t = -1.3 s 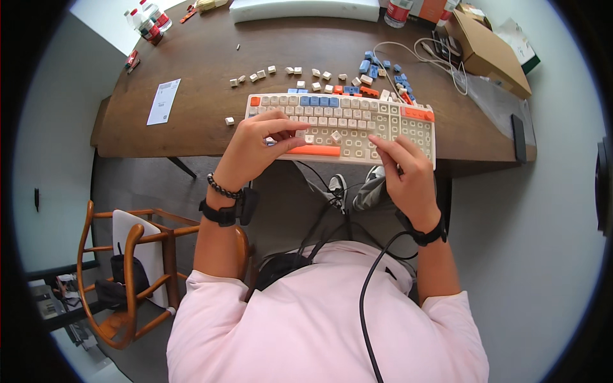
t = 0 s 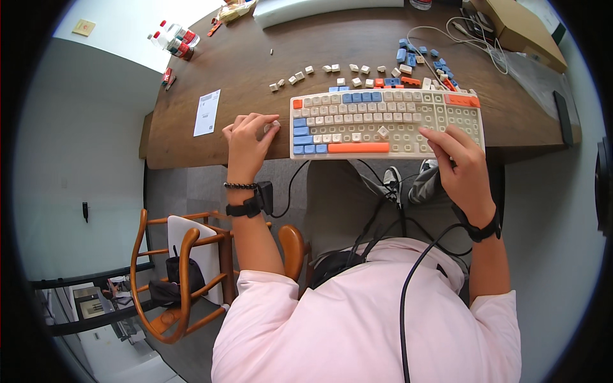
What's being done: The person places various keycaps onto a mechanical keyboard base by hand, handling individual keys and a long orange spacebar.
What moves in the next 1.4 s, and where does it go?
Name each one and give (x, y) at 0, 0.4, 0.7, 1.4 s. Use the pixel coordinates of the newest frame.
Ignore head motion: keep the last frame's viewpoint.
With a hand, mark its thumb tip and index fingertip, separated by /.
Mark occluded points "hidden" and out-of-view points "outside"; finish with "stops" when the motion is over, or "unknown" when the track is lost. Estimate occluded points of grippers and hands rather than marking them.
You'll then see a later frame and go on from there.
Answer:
left hand: (277, 127)/(276, 118) (341, 142)/(339, 136) (346, 146)/(344, 143) (345, 148)/(345, 144)
right hand: (434, 144)/(424, 128) (424, 150)/(413, 135) (406, 161)/(396, 148) (395, 159)/(381, 141)

